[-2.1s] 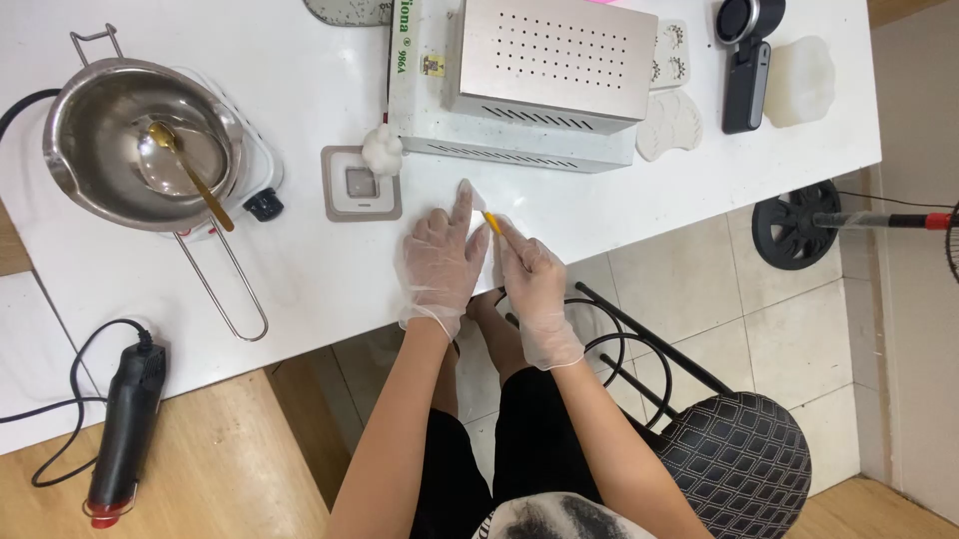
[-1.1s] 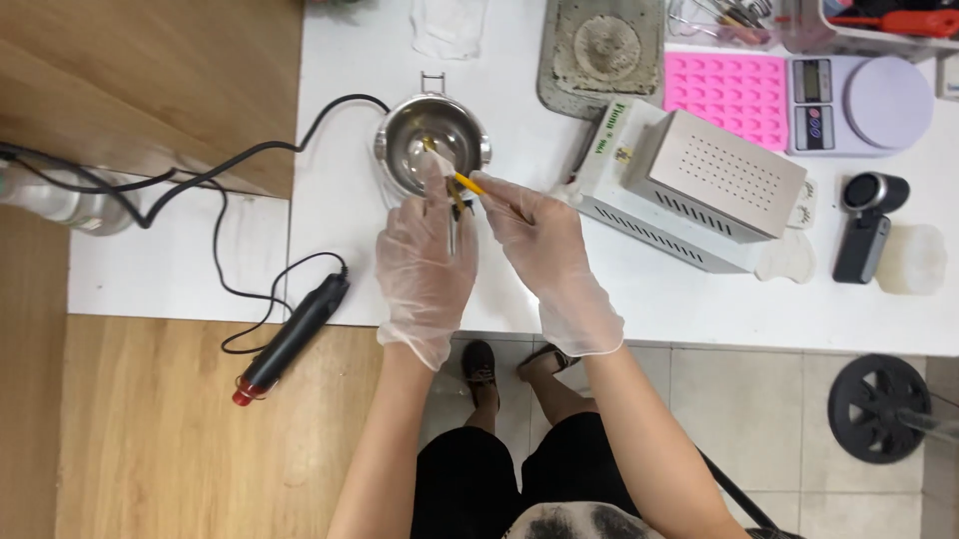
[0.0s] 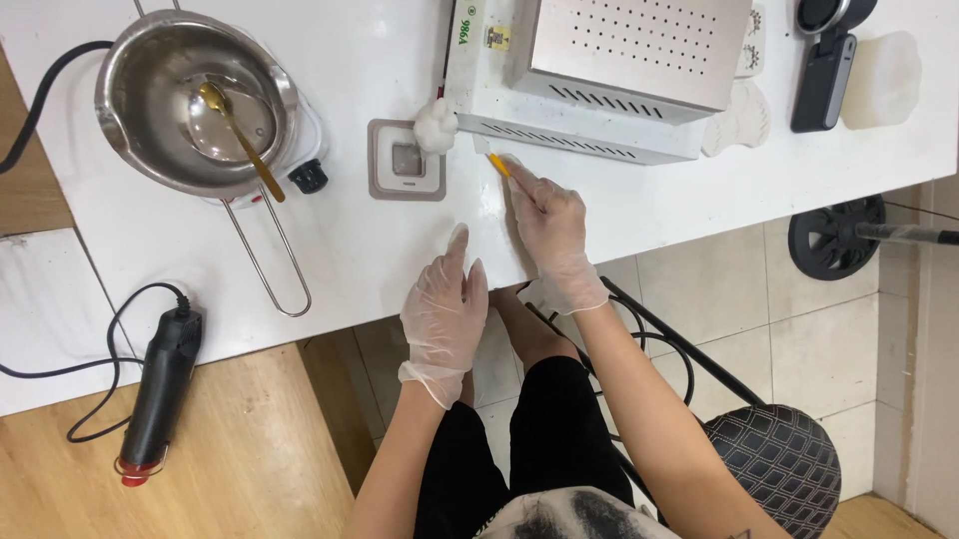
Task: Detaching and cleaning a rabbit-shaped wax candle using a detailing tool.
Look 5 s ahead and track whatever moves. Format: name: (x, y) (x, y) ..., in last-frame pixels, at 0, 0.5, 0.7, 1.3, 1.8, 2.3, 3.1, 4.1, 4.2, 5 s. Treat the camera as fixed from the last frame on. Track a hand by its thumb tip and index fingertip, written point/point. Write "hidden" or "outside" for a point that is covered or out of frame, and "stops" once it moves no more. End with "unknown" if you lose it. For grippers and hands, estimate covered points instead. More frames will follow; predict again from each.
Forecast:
yellow detailing tool with white tips: (502, 169) (497, 167) (496, 165) (501, 172) (495, 176) (493, 183) (340, 116) (509, 156) stops
left hand: (478, 268)/(460, 226) (471, 274)/(454, 236) (467, 278)/(453, 240) (460, 291)/(444, 254) (468, 262)/(442, 219) (468, 252)/(438, 207) (455, 299)/(417, 250) (457, 195)/(371, 165) (458, 191)/(376, 156) (452, 189)/(382, 155)
right hand: (514, 187)/(510, 159) (506, 184)/(500, 158) (506, 181)/(499, 154) (515, 188)/(505, 165) (507, 190)/(498, 167) (508, 195)/(495, 179) (361, 138)/(322, 86) (525, 171)/(513, 147) (520, 166)/(507, 143) (511, 164)/(503, 143)

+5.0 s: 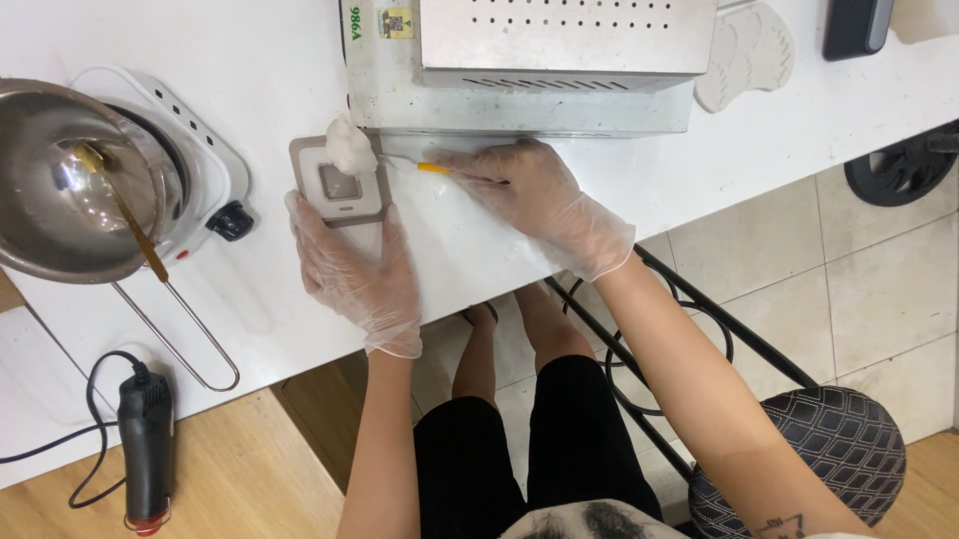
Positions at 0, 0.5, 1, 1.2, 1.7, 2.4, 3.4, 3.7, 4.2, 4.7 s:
yellow detailing tool with white tips: (442, 171) (444, 177) (440, 177) (440, 180) (450, 187) (118, 234) (401, 262) (400, 264) (345, 273) (272, 232)
left hand: (393, 215)/(292, 199) (392, 215)/(294, 200) (393, 215)/(293, 199) (394, 215)/(293, 199) (392, 216)/(288, 199) (375, 232)/(266, 217) (366, 232)/(268, 214) (372, 222)/(277, 206) (390, 229)/(292, 201) (379, 218)/(308, 191)
right hand: (453, 183)/(439, 160) (453, 188)/(437, 166) (449, 187)/(436, 169) (452, 189)/(438, 173) (471, 197)/(452, 179) (190, 257)/(92, 237) (413, 283)/(402, 247) (412, 287)/(398, 257) (367, 301)/(329, 276) (301, 279)/(245, 238)

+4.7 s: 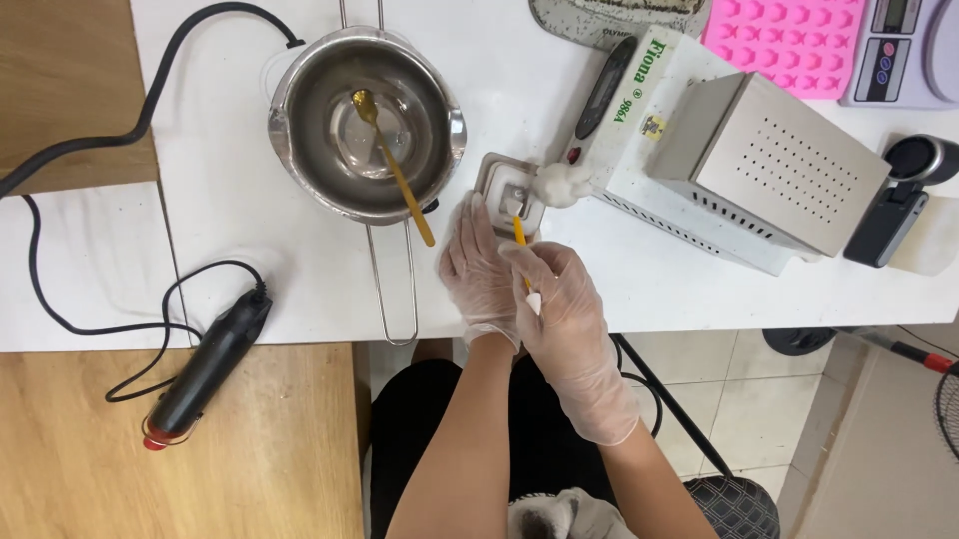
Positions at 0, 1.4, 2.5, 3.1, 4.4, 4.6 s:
yellow detailing tool with white tips: (521, 247) (490, 224) (502, 221) (508, 216) (507, 223) (510, 230)
right hand: (517, 288)/(511, 247) (486, 230)/(487, 210) (492, 233)/(498, 220) (501, 223)/(502, 215) (497, 232)/(504, 211) (502, 238)/(513, 225)

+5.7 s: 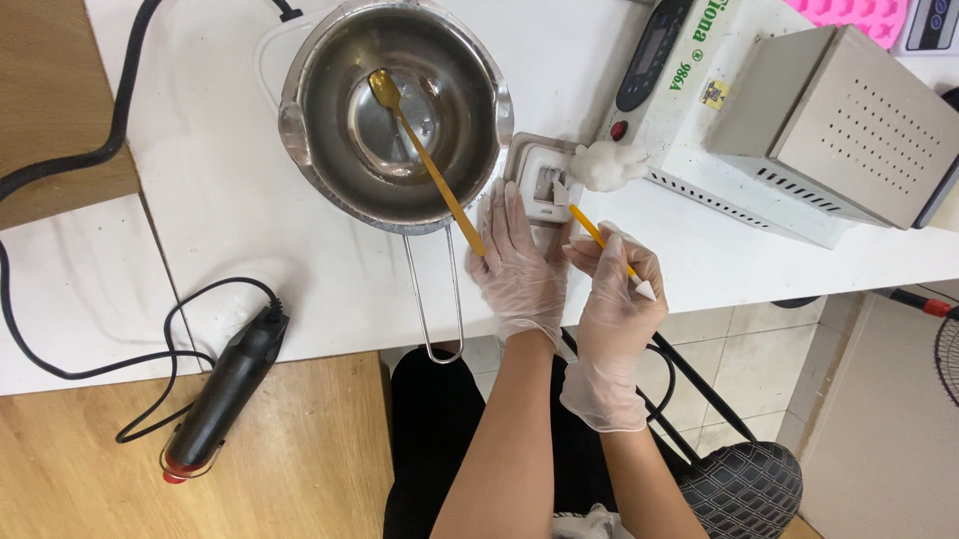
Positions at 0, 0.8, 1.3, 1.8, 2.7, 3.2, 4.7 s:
right hand: (613, 243)/(602, 235) (615, 242)/(601, 235) (626, 236)/(605, 234) (619, 233)/(599, 226) (634, 238)/(616, 235) (632, 224)/(612, 218) (603, 256)/(593, 225)

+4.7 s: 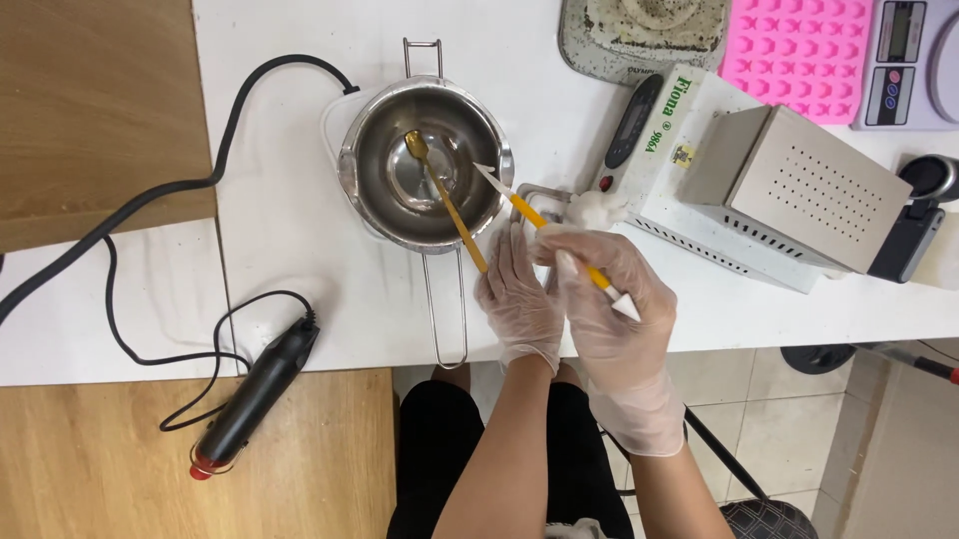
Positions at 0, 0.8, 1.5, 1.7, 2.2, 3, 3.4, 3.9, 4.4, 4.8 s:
yellow detailing tool with white tips: (557, 243) (564, 224) (659, 251) (649, 273) (610, 251) (604, 247) (598, 245) (591, 251) (601, 262) (672, 342)
right hand: (562, 262)/(553, 236) (599, 222)/(573, 221) (705, 254)/(672, 253) (686, 272)/(656, 271) (621, 250)/(606, 247) (613, 248)/(606, 244) (605, 252)/(597, 242) (592, 261)/(597, 250) (605, 269)/(603, 260) (688, 346)/(667, 328)

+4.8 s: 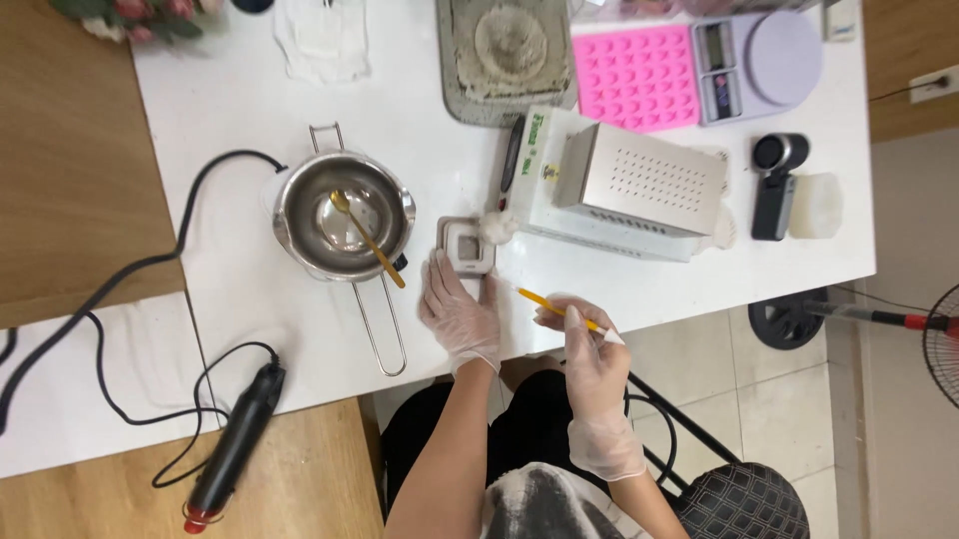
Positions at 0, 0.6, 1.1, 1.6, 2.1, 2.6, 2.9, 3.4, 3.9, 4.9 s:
yellow detailing tool with white tips: (560, 311) (665, 334) (730, 238) (764, 164) (773, 168) (764, 170) (760, 173) (761, 181) (734, 195) (734, 282)
square grey and white base: (468, 246) (468, 246) (450, 271) (436, 257) (424, 264) (416, 265) (417, 261) (418, 273) (424, 266) (441, 246)
white rabbit-shaped wax candle: (496, 228) (496, 228) (481, 256) (465, 243) (452, 253) (445, 253) (441, 248) (439, 253) (438, 242) (455, 218)
left hand: (493, 275)/(439, 251) (507, 304)/(440, 279) (511, 312)/(442, 287) (528, 300)/(457, 295) (498, 277)/(420, 270) (484, 277)/(418, 268) (480, 275)/(414, 269) (488, 278)/(402, 310) (482, 302)/(386, 294) (459, 310)/(396, 255)
right hand: (572, 312)/(556, 302) (719, 334)/(678, 325) (779, 230)/(741, 230) (807, 150)/(773, 154) (812, 152)/(777, 158) (805, 153)/(770, 159) (798, 156)/(767, 162) (803, 164)/(770, 172) (785, 180)/(751, 186) (755, 245)/(745, 275)

